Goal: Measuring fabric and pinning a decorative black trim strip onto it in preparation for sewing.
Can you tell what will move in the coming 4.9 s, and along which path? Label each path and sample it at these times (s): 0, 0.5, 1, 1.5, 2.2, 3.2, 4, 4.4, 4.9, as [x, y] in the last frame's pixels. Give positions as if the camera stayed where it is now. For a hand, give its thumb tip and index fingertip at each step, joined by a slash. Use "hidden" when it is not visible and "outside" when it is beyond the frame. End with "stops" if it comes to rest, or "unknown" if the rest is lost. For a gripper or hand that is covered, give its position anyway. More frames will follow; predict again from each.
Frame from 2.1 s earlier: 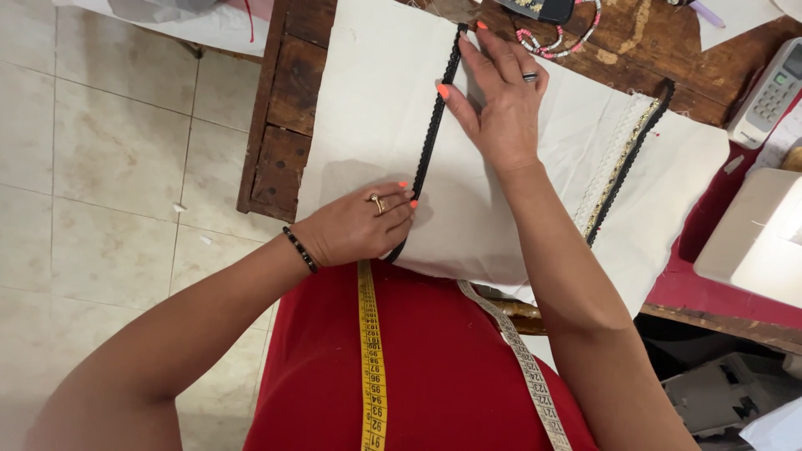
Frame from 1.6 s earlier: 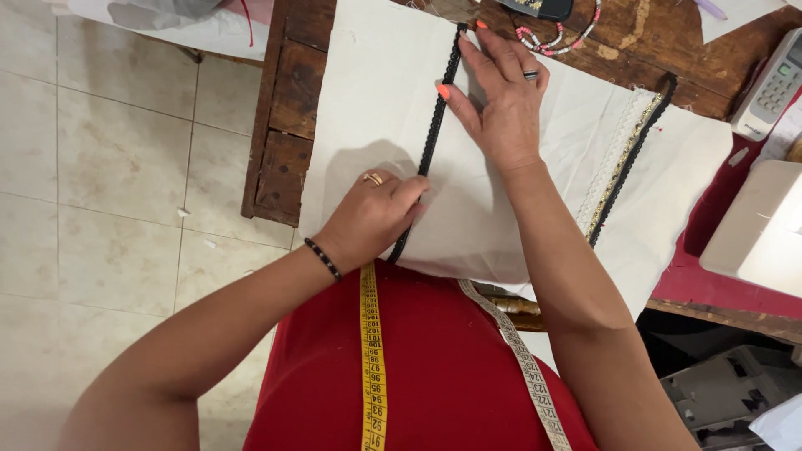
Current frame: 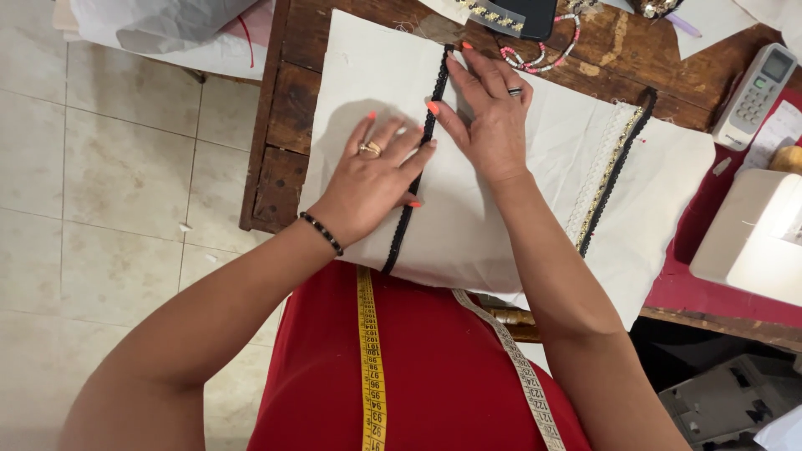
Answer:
blue-headed sewing pin: hidden hidden hidden hidden [450, 188] [403, 190] [406, 191] [408, 191] [414, 180]
right hand: [432, 104]/[450, 63] [454, 93]/[465, 52] outside outside [484, 191]/[477, 185] [446, 189]/[433, 184] [454, 178]/[436, 186] [436, 183]/[430, 186] [447, 152]/[436, 136]

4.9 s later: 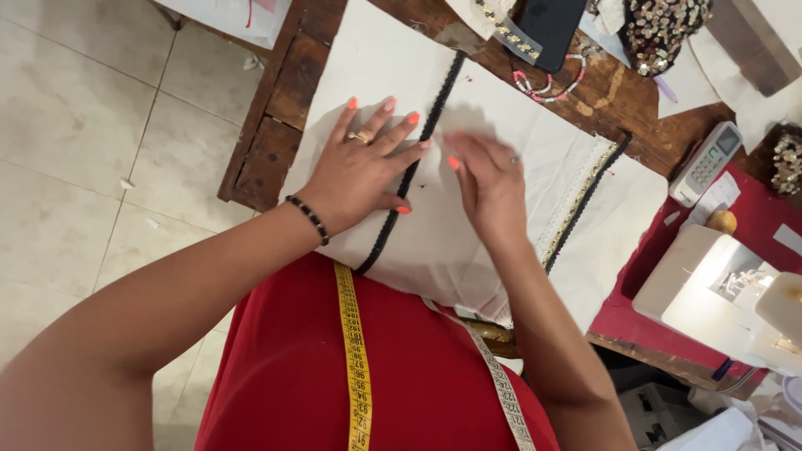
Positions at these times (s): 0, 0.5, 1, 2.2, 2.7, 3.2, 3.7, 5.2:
black scalloped trim strip: [414, 164] [414, 164] [414, 164] [414, 164] [412, 148] stops
left hand: [405, 210]/[426, 148] [401, 204]/[420, 138] [406, 208]/[422, 139] [406, 189]/[436, 133] [373, 216]/[398, 196] [372, 212]/[397, 195] [377, 221]/[400, 199] [375, 241]/[399, 195]
right hand: [449, 160]/[442, 142] [426, 134]/[434, 84] [395, 277]/[390, 270] [359, 276]/[357, 264] [333, 252]/[337, 253] [330, 255]/[335, 255] [345, 277]/[350, 275] [342, 275]/[345, 276]

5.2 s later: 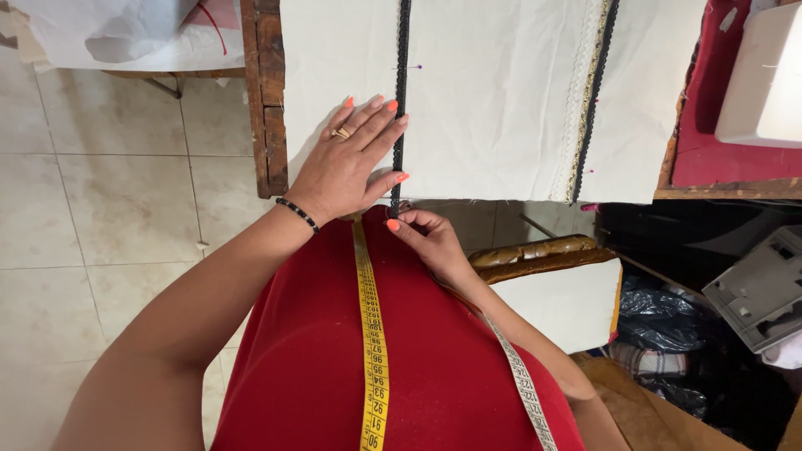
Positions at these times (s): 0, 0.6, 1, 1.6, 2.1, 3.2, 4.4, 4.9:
dark-headed sewing pin: hidden hidden hidden hidden hidden [466, 158] [418, 138] [406, 148]
right hand: [389, 221]/[393, 221] [415, 219]/[418, 207] outside outside outside [473, 161]/[474, 157] [425, 151]/[421, 151] [425, 151]/[414, 150]

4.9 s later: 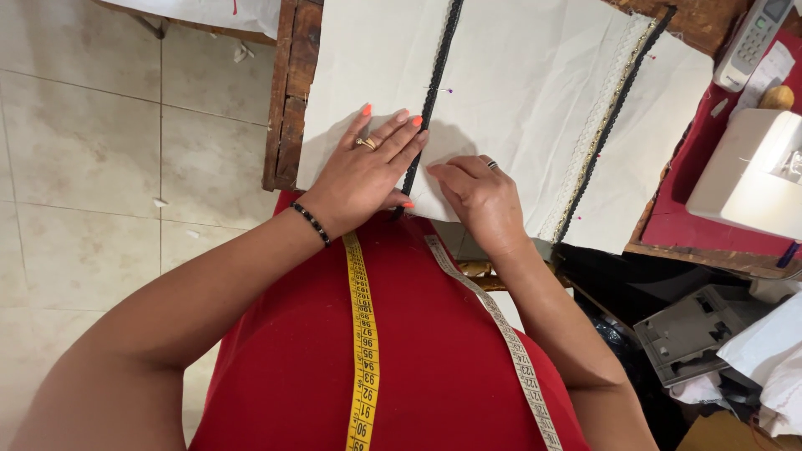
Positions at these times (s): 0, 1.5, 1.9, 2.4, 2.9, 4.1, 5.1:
white fabric panel with lace trim: [504, 106] [504, 106] [504, 106] [504, 106] [504, 106] [517, 133] [508, 140]
black scalloped trim strip: [432, 95] [432, 95] [432, 95] [432, 95] [432, 95] [425, 108] [417, 115]
left hand: [409, 202]/[425, 136] [411, 206]/[422, 140] [412, 205]/[421, 141] [408, 205]/[422, 140] [408, 206]/[423, 139] [475, 116]/[465, 37] [477, 64]/outside
right hand: [443, 175]/[433, 172] [435, 168]/[433, 168] [421, 170]/[421, 167] [432, 181]/[434, 163] [426, 199]/[431, 163] [424, 254]/[454, 195] [433, 253]/[462, 191]

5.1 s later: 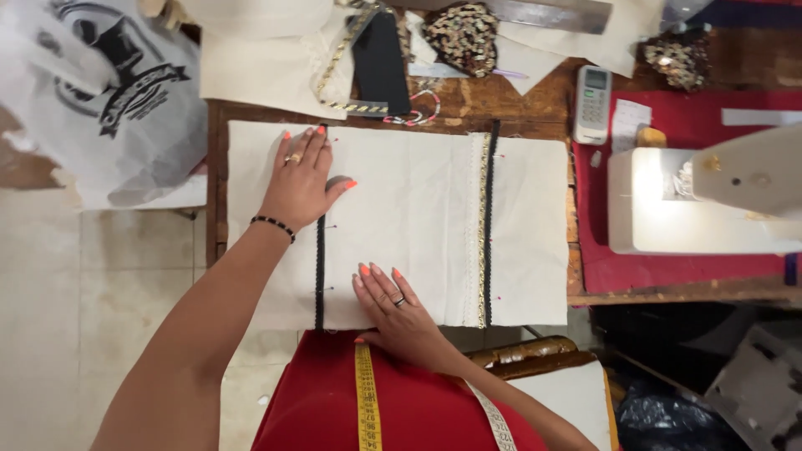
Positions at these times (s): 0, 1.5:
white fabric panel with lace trim: [396, 228] [378, 222]
left hand: [352, 181]/[327, 144] [485, 231]/[498, 202]
right hand: [352, 341]/[352, 279] [483, 294]/[493, 243]

